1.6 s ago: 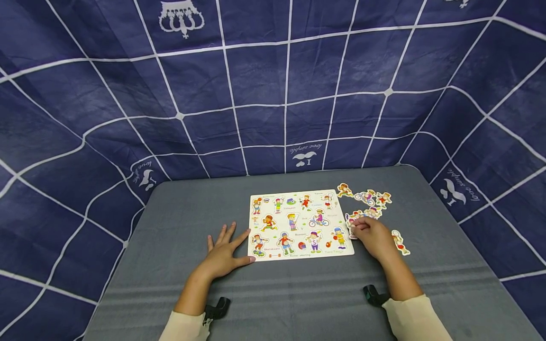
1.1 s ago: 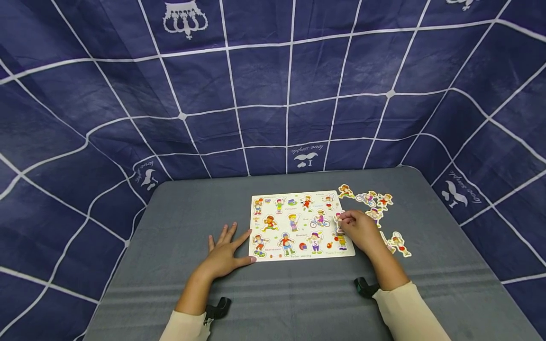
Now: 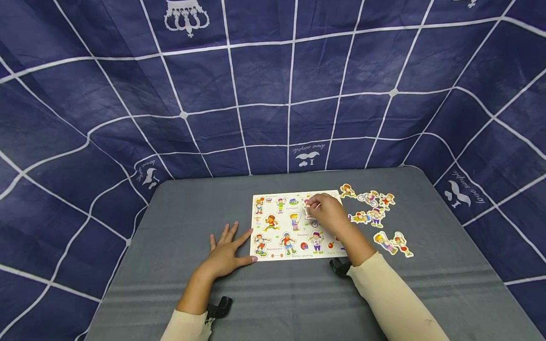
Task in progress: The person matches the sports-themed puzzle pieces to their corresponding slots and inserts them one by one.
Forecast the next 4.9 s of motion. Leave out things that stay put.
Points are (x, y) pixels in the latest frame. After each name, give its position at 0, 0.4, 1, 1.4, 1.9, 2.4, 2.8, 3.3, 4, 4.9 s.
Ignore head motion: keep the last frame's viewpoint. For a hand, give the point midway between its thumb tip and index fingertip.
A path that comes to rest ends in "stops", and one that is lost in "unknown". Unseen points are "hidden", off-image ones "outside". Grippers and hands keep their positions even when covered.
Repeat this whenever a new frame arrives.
puzzle piece of child in green top: (309, 208) (298, 205) (284, 204) stops
right hand: (306, 209) (295, 206) (281, 203) (278, 204) (277, 205) (278, 206) (278, 207) (280, 205) (292, 206) (320, 209)

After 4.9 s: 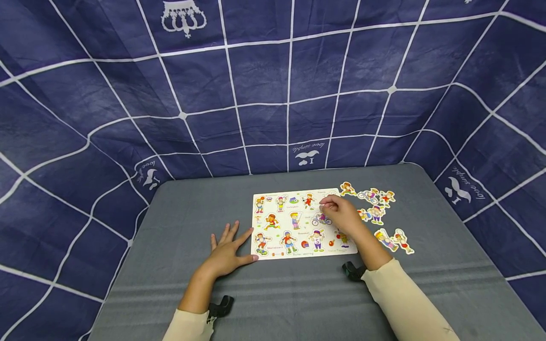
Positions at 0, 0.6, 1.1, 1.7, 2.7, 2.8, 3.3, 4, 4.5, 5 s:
puzzle piece of table tennis boy in blue cap: (362, 215) (362, 215) (362, 215) (362, 215) (360, 214) (359, 214) (354, 218) (344, 236) stops
right hand: (320, 207) (342, 210) (356, 212) (360, 216) (361, 215) (360, 215) (355, 217) (345, 234) (343, 238) (341, 238)

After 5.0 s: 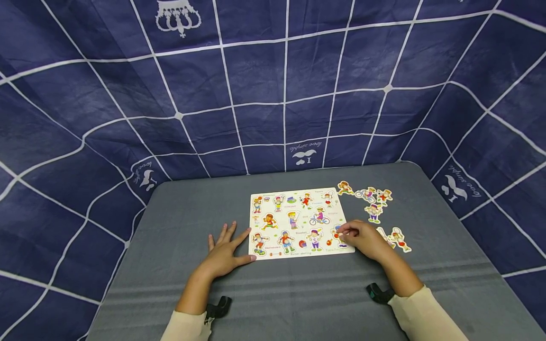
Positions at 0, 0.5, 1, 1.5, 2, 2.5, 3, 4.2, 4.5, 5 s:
right hand: (339, 237) (338, 237) (338, 236) (344, 230) (365, 233) (387, 233) (399, 241) (400, 244) (400, 241) (393, 236)

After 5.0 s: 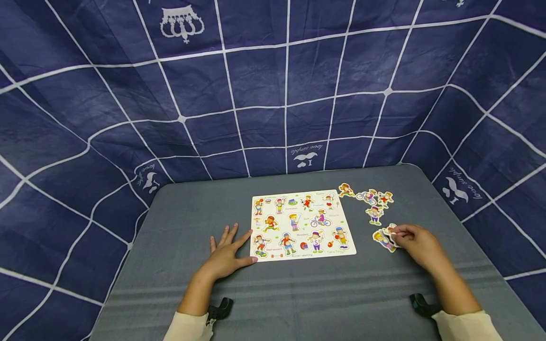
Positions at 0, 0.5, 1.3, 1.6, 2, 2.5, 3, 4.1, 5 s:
puzzle piece of child in red top with raised arm: (393, 235) (380, 226) (366, 216) (356, 209) (346, 204) (336, 200) (331, 200) stops
right hand: (394, 238) (384, 228) (365, 218) (356, 211) (346, 204) (335, 199) (330, 200) (327, 202) (332, 198)

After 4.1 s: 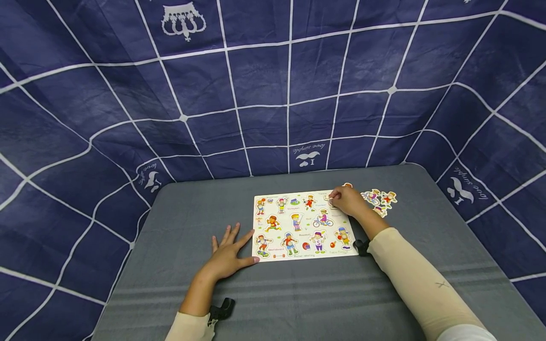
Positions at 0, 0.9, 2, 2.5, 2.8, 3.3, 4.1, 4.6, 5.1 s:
right hand: (330, 202) (335, 198) (357, 198) (371, 210) (383, 219) (386, 235) (388, 246) (387, 246) (383, 239)

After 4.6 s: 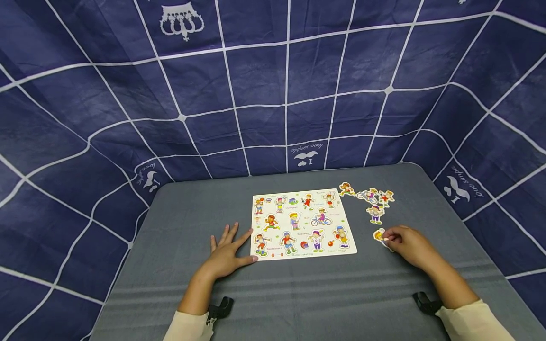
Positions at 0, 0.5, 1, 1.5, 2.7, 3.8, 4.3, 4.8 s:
puzzle piece of blond golfer in purple: (384, 239) (378, 235) (367, 230) (353, 229) (315, 222) (295, 220) stops
right hand: (384, 245) (380, 238) (367, 234) (354, 231) (312, 223) (289, 222) stops

